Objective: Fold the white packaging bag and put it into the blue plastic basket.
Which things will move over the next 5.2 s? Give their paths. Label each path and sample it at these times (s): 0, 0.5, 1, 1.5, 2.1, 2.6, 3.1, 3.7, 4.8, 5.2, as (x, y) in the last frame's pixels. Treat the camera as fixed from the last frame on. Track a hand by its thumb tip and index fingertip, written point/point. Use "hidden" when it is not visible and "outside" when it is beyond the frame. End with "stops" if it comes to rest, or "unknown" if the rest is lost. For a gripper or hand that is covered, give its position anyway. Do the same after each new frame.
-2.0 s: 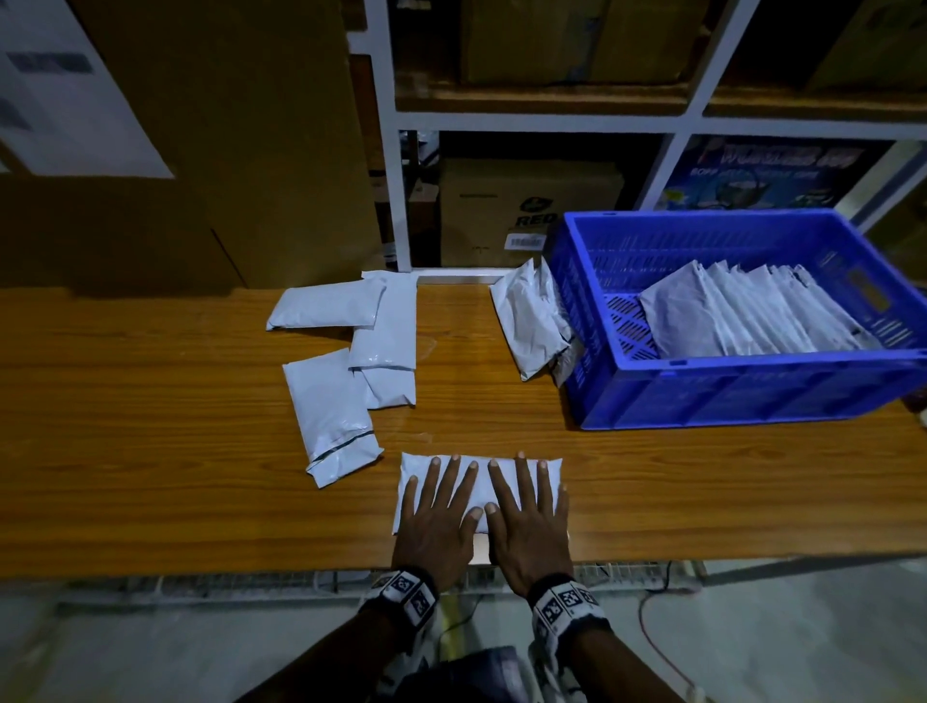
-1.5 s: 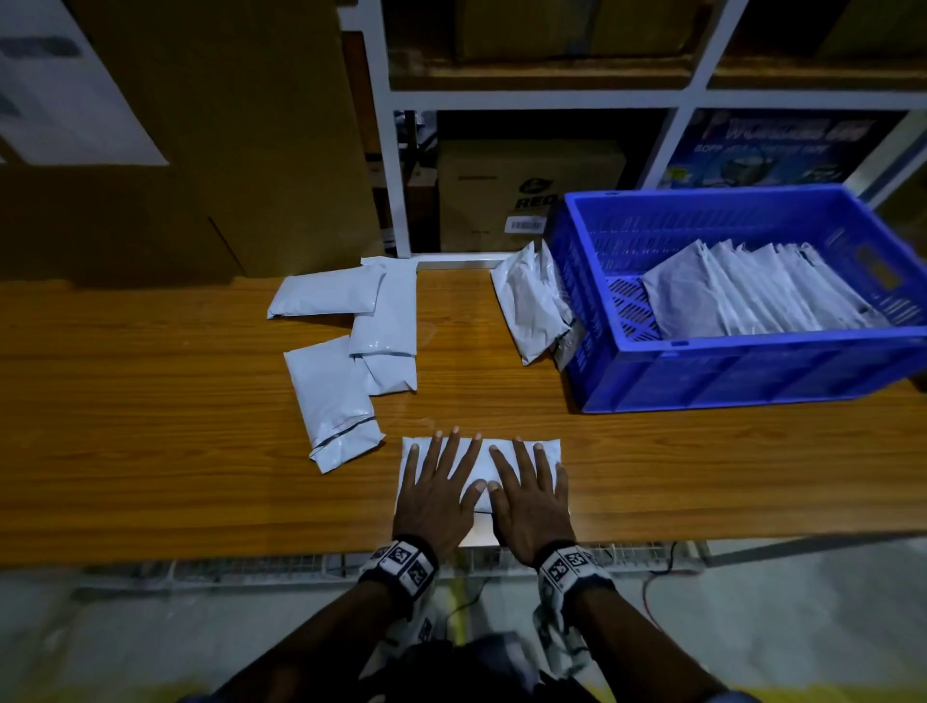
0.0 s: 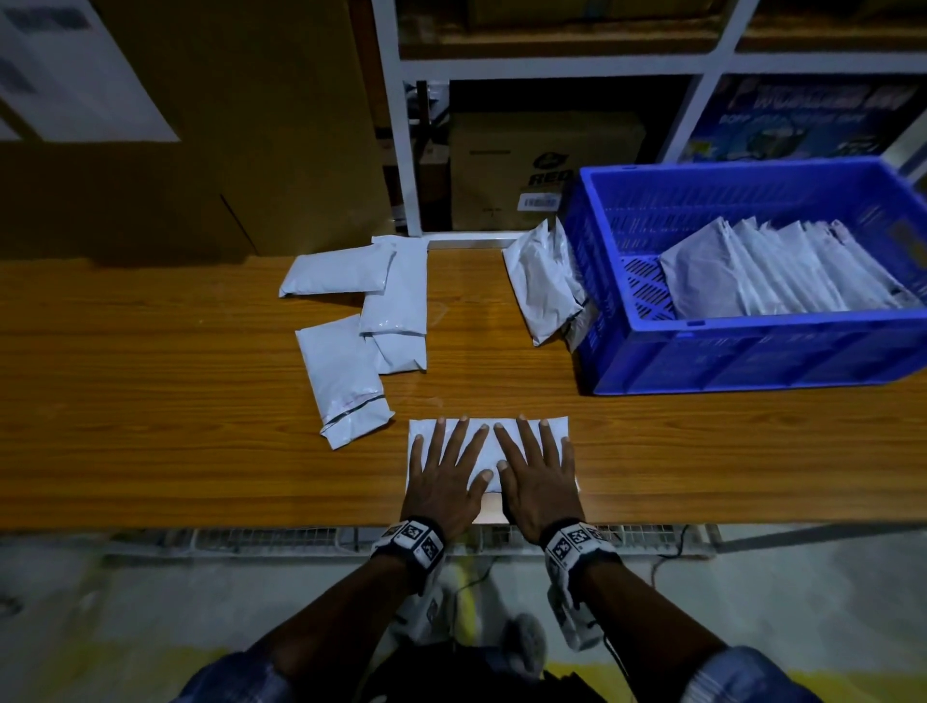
left hand: (485, 472)/(479, 428) (489, 471)/(478, 427) (482, 466)/(475, 423) (488, 472)/(479, 428) (485, 464)/(475, 422) (483, 467)/(475, 425) (480, 469)/(468, 424) (486, 456)/(462, 398) (496, 463)/(487, 425) (491, 462)/(486, 426)
right hand: (506, 464)/(503, 425) (506, 461)/(502, 423) (500, 463)/(495, 425) (502, 464)/(496, 424) (500, 460)/(495, 422) (498, 462)/(493, 423) (492, 464)/(491, 421) (515, 456)/(515, 409) (507, 466)/(506, 427) (507, 461)/(503, 422)

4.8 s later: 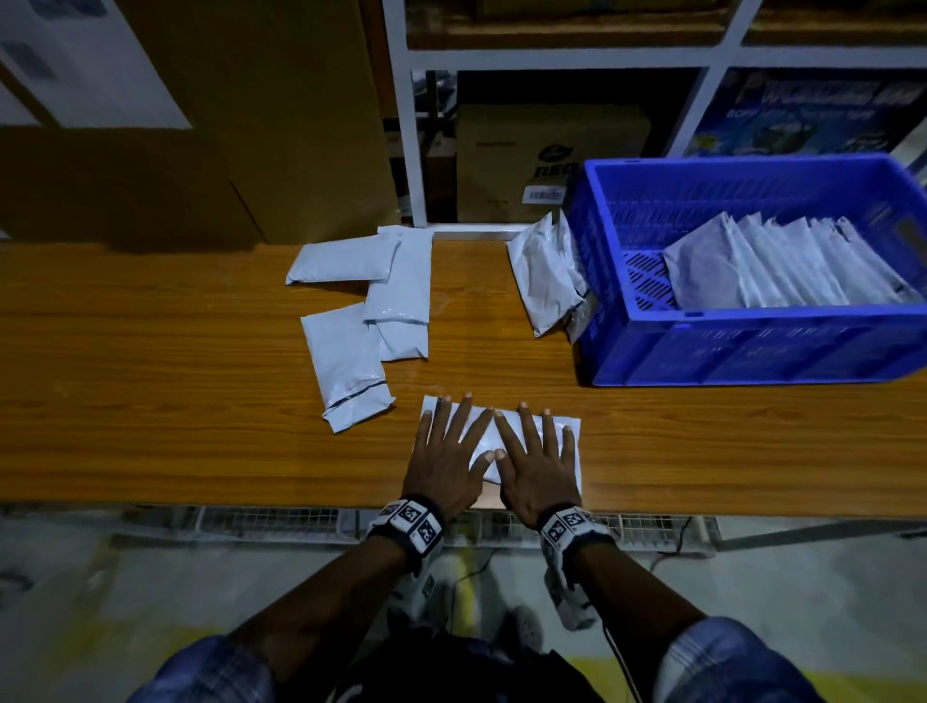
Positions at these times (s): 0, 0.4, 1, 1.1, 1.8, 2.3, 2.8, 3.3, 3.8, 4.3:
left hand: (493, 450)/(485, 413) (489, 448)/(485, 414) (490, 451)/(481, 414) (491, 456)/(481, 415) (493, 456)/(482, 415) (499, 462)/(495, 422) (485, 452)/(481, 411) (486, 453)/(480, 414) (485, 458)/(479, 417) (498, 481)/(482, 420)

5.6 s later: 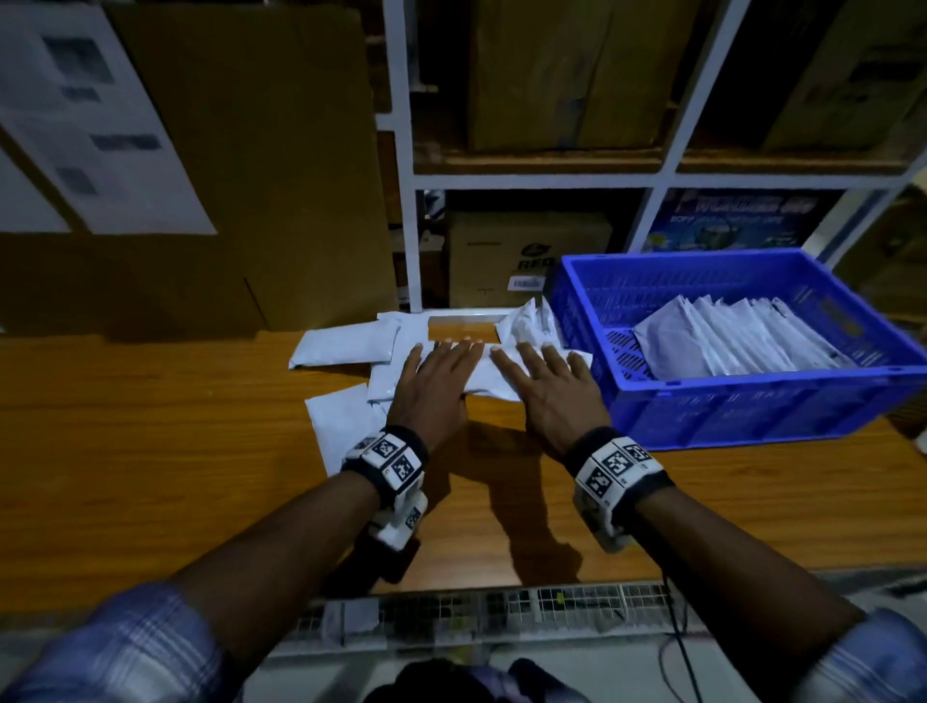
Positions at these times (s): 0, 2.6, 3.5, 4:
white packaging bag: (492, 371) (666, 326) (659, 348) (659, 348)
left hand: (463, 389)/(482, 336) (643, 351)/(634, 349) (640, 286)/(647, 249) (464, 425)/(458, 383)
right hand: (531, 384)/(504, 335) (666, 344)/(657, 351) (637, 303)/(642, 265) (472, 444)/(470, 395)

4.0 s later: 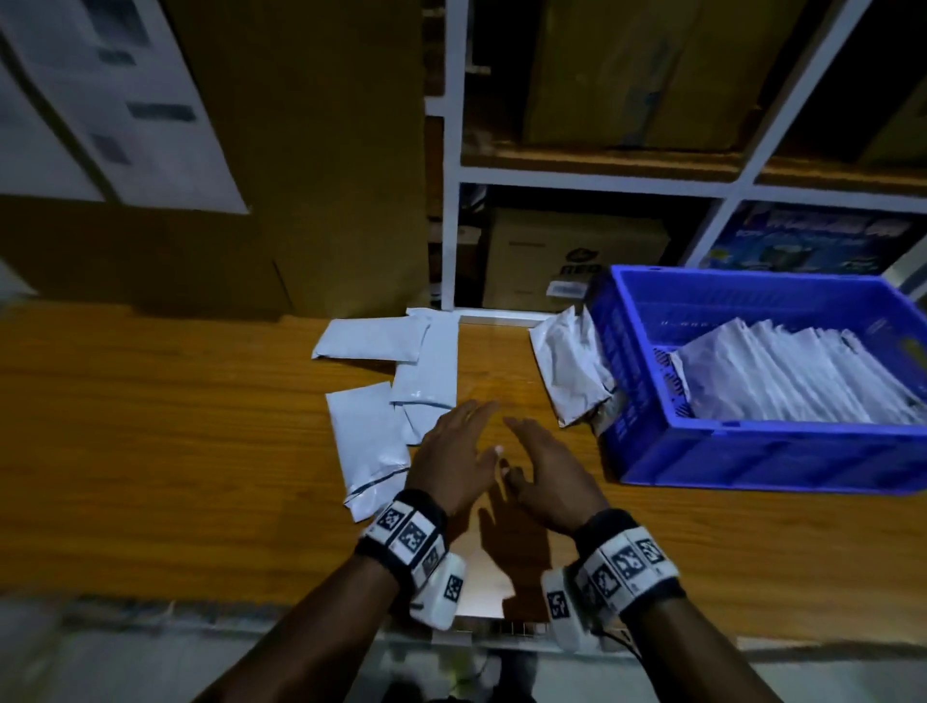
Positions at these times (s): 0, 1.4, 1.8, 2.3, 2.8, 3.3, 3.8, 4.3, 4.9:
white packaging bag: (430, 361) (441, 371) (486, 456) (502, 532) stops
left hand: (493, 446)/(491, 398) (454, 402)/(433, 364) (477, 465)/(477, 429) (497, 574)/(503, 511) (506, 556)/(499, 509) (496, 547)/(493, 505) (495, 551)/(491, 507) (497, 540)/(487, 501) (496, 541)/(486, 499)
right hand: (501, 468)/(503, 413) (462, 367)/(442, 351) (479, 470)/(478, 439) (518, 547)/(516, 506) (517, 557)/(518, 510) (512, 549)/(514, 507) (513, 541)/(508, 503) (515, 537)/(509, 497) (518, 549)/(512, 504)

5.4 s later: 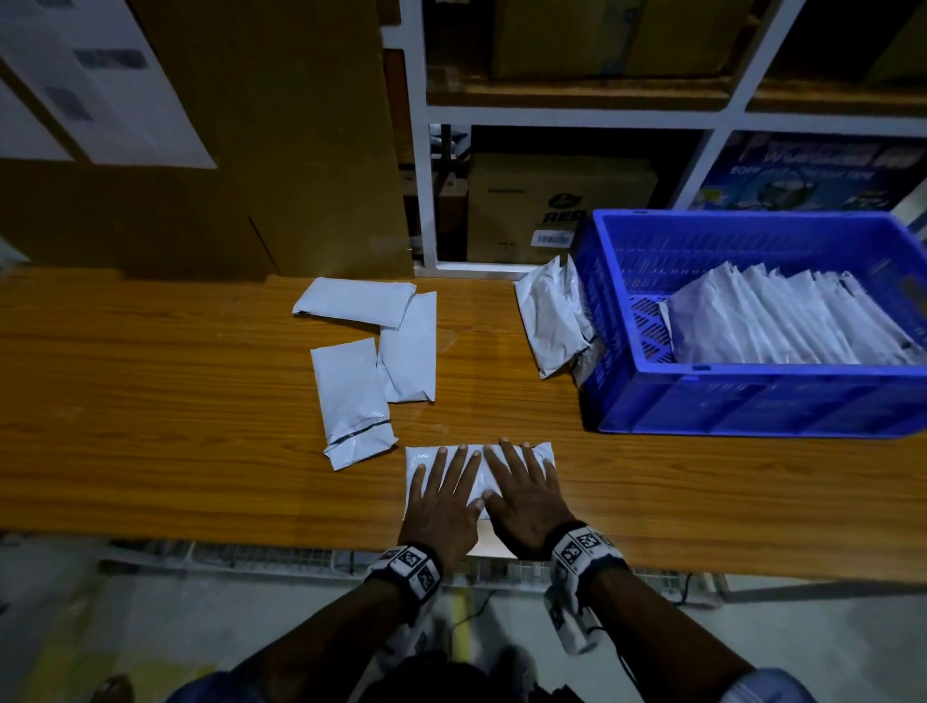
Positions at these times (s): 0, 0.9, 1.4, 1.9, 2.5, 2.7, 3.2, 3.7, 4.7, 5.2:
white packaging bag: (481, 480) (481, 478) (480, 478) (480, 477) (479, 478) (479, 478) (486, 456) (504, 477) stops
left hand: (478, 498)/(472, 454) (474, 494)/(465, 451) (473, 493)/(461, 449) (468, 496)/(461, 451) (467, 493)/(457, 449) (469, 493)/(458, 448) (472, 454)/(465, 420) (478, 523)/(482, 486) (492, 482)/(490, 445) (494, 484)/(490, 449)
right hand: (492, 484)/(495, 442) (492, 485)/(496, 445) (488, 492)/(483, 452) (485, 490)/(479, 450) (485, 489)/(480, 447) (494, 491)/(492, 433) (515, 448)/(512, 425) (515, 530)/(502, 455) (510, 480)/(510, 445) (509, 484)/(507, 450)

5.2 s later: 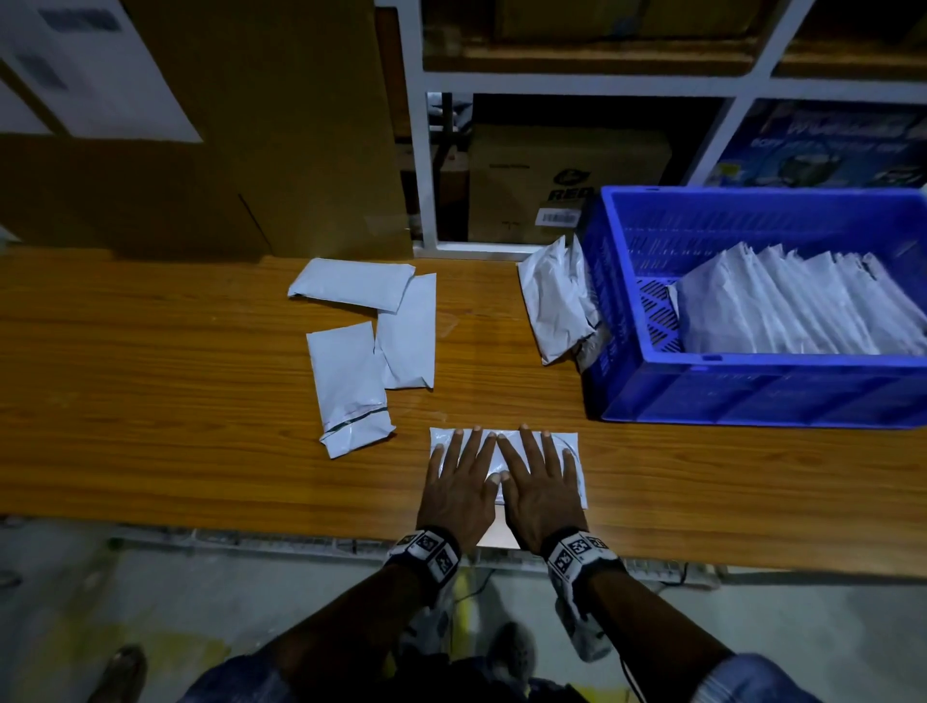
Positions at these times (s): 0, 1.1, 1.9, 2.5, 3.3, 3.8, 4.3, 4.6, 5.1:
white packaging bag: (504, 465) (504, 466) (504, 467) (502, 466) (502, 466) (508, 460) (498, 412) (504, 334) (706, 224)
left hand: (493, 474)/(489, 438) (509, 485)/(502, 440) (500, 477)/(492, 433) (492, 478)/(487, 442) (504, 498)/(488, 439) (505, 484)/(495, 430) (468, 438)/(481, 379) (466, 356)/(490, 295) (663, 220)/(717, 184)
right hand: (508, 474)/(507, 439) (524, 475)/(525, 437) (513, 474)/(512, 437) (517, 474)/(511, 435) (513, 477)/(509, 439) (516, 497)/(510, 437) (528, 426)/(497, 378) (535, 348)/(507, 292) (710, 260)/(723, 208)

